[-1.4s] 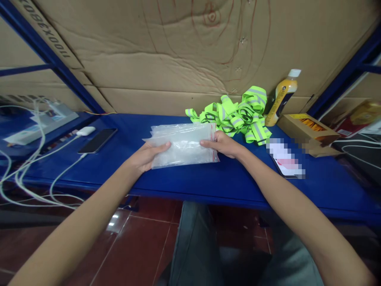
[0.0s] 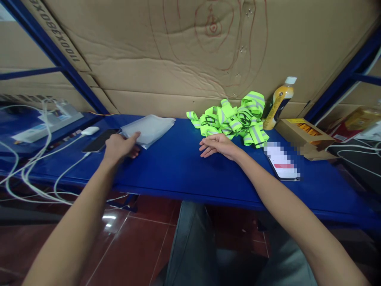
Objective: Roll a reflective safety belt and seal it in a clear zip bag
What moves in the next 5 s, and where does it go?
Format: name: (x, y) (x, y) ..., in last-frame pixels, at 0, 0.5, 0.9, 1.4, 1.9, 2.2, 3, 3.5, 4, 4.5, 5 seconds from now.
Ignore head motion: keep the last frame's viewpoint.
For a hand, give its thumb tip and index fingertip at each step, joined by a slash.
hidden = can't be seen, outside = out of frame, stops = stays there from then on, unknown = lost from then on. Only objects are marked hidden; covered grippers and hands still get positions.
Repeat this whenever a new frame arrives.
stack of clear zip bags: (148, 130) (145, 122) stops
neon green reflective safety belt: (228, 117) (228, 117) (226, 126) (224, 80) (224, 87) (219, 90) (211, 91) (216, 94) (214, 105) (213, 97) (220, 106)
left hand: (147, 137)/(128, 145) (209, 125)/(213, 111) (228, 112)/(234, 109) (232, 45)/(220, 68) (235, 48)/(219, 83) (221, 75)/(220, 77) (192, 55)/(189, 63) (230, 75)/(222, 78) (219, 75)/(221, 73) (223, 56)/(217, 59) (217, 33)/(206, 23)
right hand: (198, 139)/(201, 146) (196, 145)/(202, 149) (217, 107)/(225, 119) (225, 63)/(227, 67) (220, 77)/(231, 65) (212, 88)/(223, 62) (232, 70)/(232, 64) (222, 77)/(223, 44) (225, 77)/(229, 81) (222, 58)/(224, 38) (234, 61)/(240, 66)

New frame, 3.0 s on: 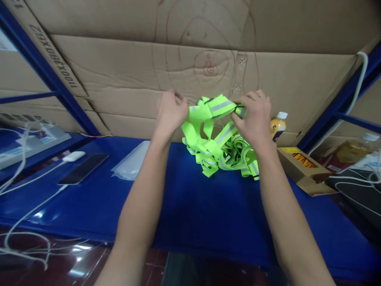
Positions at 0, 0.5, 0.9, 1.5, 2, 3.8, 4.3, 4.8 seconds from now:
neon green reflective safety belt: (208, 127) (214, 135) (212, 144) (210, 141) (217, 145) (214, 164) (211, 161) (208, 158)
left hand: (191, 94)/(188, 99) (228, 119)/(220, 118) (216, 114)/(218, 112) (221, 105)/(215, 102) (216, 87)/(205, 76) (207, 98)/(195, 99) unknown
right hand: (229, 109)/(229, 104) (220, 118)/(221, 92) (223, 120)/(227, 122) (221, 107)/(222, 90) (231, 105)/(237, 109) (264, 100)/(273, 101) unknown

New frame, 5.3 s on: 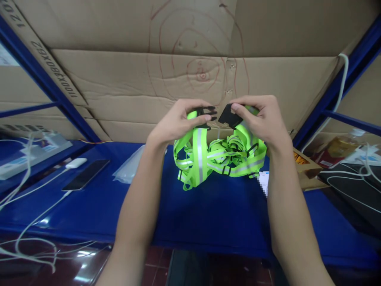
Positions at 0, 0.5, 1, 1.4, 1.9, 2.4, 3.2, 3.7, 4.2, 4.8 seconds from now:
neon green reflective safety belt: (208, 151) (209, 154) (206, 146) (209, 140) (201, 123) (211, 139) (206, 133) (208, 130) (212, 131) (208, 134)
left hand: (218, 119)/(215, 114) (230, 136)/(230, 116) (210, 114)/(205, 119) (211, 111)/(206, 100) (196, 76)/(183, 76) (215, 124)/(219, 118) (205, 96)/(203, 100) (218, 95)/(213, 91) unknown
right hand: (228, 104)/(227, 110) (218, 119)/(218, 125) (214, 115)/(207, 111) (223, 139)/(220, 128) (213, 140)/(224, 132) (231, 111)/(232, 111) (215, 135)/(213, 114) (232, 124)/(226, 112) (229, 111)/(219, 107) (221, 125)/(221, 115)

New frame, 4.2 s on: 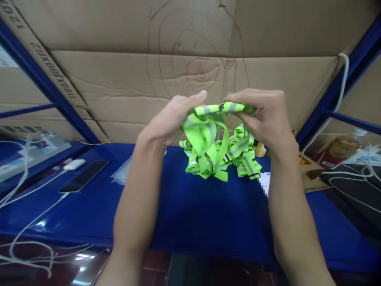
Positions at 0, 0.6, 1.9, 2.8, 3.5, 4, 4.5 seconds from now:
neon green reflective safety belt: (211, 131) (207, 134) (207, 136) (217, 129) (217, 129) (222, 129) (222, 132)
right hand: (229, 111)/(218, 107) (220, 124)/(220, 115) (213, 148)/(202, 120) (226, 128)/(231, 126) (221, 123)/(226, 122) (221, 124)/(226, 120) (219, 122)/(218, 124)

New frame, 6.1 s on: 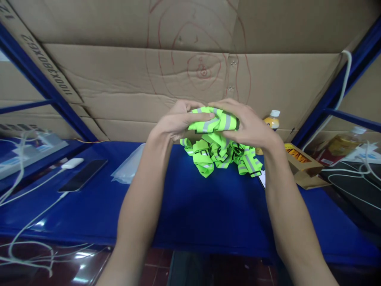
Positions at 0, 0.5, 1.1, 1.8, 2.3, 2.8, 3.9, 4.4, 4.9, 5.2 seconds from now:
neon green reflective safety belt: (214, 121) (214, 123) (219, 116) (215, 125) (217, 165) (223, 171) (218, 166) (218, 167) (221, 174) (217, 168)
left hand: (221, 118)/(211, 116) (223, 123)/(216, 109) (223, 92)/(219, 112) (218, 131)/(218, 110) (219, 166)/(218, 152) (228, 168)/(223, 162) (227, 174)/(218, 158) (226, 171)/(217, 156) (236, 185)/(228, 162) (227, 174)/(216, 161)
right hand: (213, 134)/(204, 112) (219, 120)/(214, 127) (217, 131)/(225, 130) (219, 124)/(217, 108) (220, 154)/(225, 151) (239, 148)/(225, 157) (234, 152)/(228, 161) (224, 155)/(231, 154) (238, 154)/(231, 165) (229, 152)/(222, 158)

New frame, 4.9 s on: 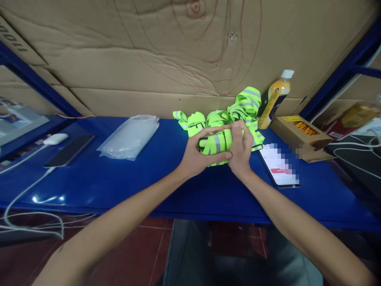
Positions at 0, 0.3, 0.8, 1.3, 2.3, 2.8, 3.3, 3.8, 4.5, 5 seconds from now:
neon green reflective safety belt: (217, 145) (213, 139) (209, 141) (209, 133) (214, 141) (210, 139) (216, 144) (216, 144) (212, 147) (222, 140)
left hand: (234, 157)/(226, 132) (224, 145)/(213, 131) (224, 146)/(217, 130) (225, 147)/(210, 120) (207, 123)/(217, 127) (210, 132)/(207, 144) (220, 150)/(219, 130) (228, 142)/(223, 138) (202, 135)/(210, 130) (171, 109)/(145, 101)
right hand: (238, 119)/(229, 135) (228, 118)/(219, 126) (223, 133)/(218, 117) (223, 122)/(214, 117) (211, 132)/(212, 137) (217, 124)/(208, 127) (218, 124)/(217, 132) (217, 124)/(216, 128) (200, 136)/(208, 132) (214, 129)/(221, 126)

